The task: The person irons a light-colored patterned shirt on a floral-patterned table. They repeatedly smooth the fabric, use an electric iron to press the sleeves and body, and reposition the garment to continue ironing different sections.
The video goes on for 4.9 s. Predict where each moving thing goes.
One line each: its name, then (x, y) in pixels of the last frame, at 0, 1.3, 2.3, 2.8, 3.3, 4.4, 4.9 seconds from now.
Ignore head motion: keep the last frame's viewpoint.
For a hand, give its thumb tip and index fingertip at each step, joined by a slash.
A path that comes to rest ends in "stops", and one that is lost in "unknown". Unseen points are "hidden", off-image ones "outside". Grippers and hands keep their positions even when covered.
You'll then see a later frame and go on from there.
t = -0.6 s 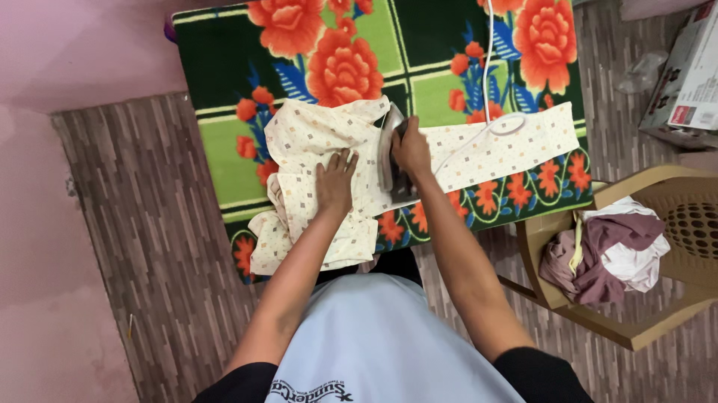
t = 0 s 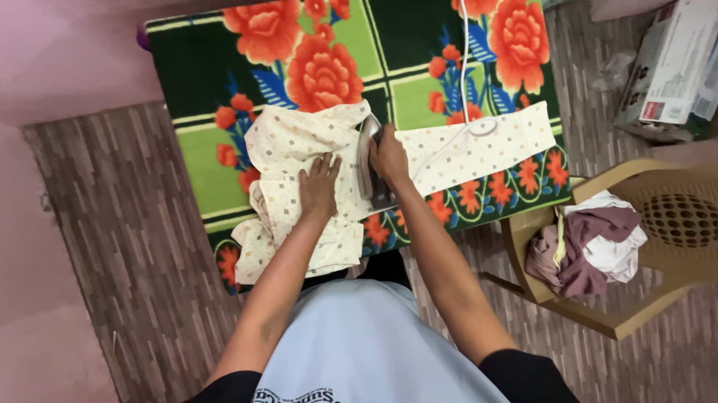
electric iron with white cord: (375, 162) (403, 163) (428, 145) (450, 159) (469, 162) (449, 144) (393, 165)
left hand: (332, 213)/(338, 156) (345, 202)/(327, 161) (381, 176)/(365, 143) (364, 160)/(345, 140) (362, 150)/(344, 142) (352, 156)/(343, 138) (351, 159)/(341, 134)
right hand: (370, 140)/(384, 132) (400, 145)/(413, 138) (424, 129)/(436, 117) (447, 144)/(458, 135) (465, 148)/(476, 137) (445, 128)/(455, 118) (389, 153)/(397, 141)

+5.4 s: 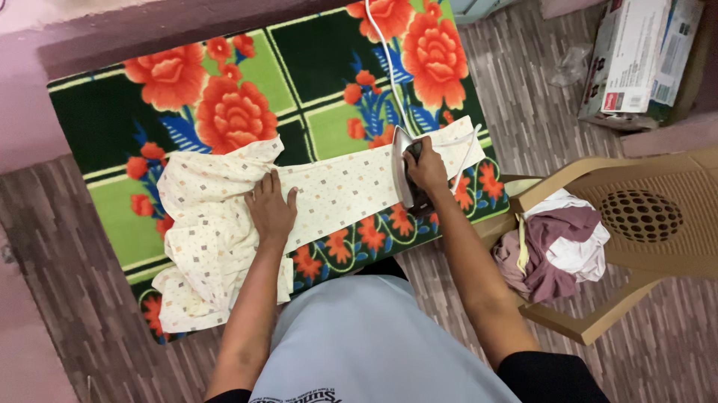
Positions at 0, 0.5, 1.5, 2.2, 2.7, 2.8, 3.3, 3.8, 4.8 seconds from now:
electric iron with white cord: (408, 171) (428, 165) (432, 153) (428, 154) (424, 163) (421, 159) (429, 179) (452, 138) (484, 138)
left hand: (295, 189)/(272, 171) (362, 153)/(352, 128) (417, 102)/(440, 88) (418, 93)/(437, 75) (376, 142)/(376, 117) (374, 153)/(369, 127) (386, 164)/(375, 136) (415, 170)/(398, 132) (435, 159)/(415, 118)
right hand: (404, 154)/(418, 143) (424, 154)/(433, 142) (429, 142)/(441, 136) (426, 145)/(438, 138) (419, 152)/(433, 145) (417, 148)/(431, 140) (424, 168)/(433, 158) (449, 129)/(461, 118) (478, 122)/(489, 107)

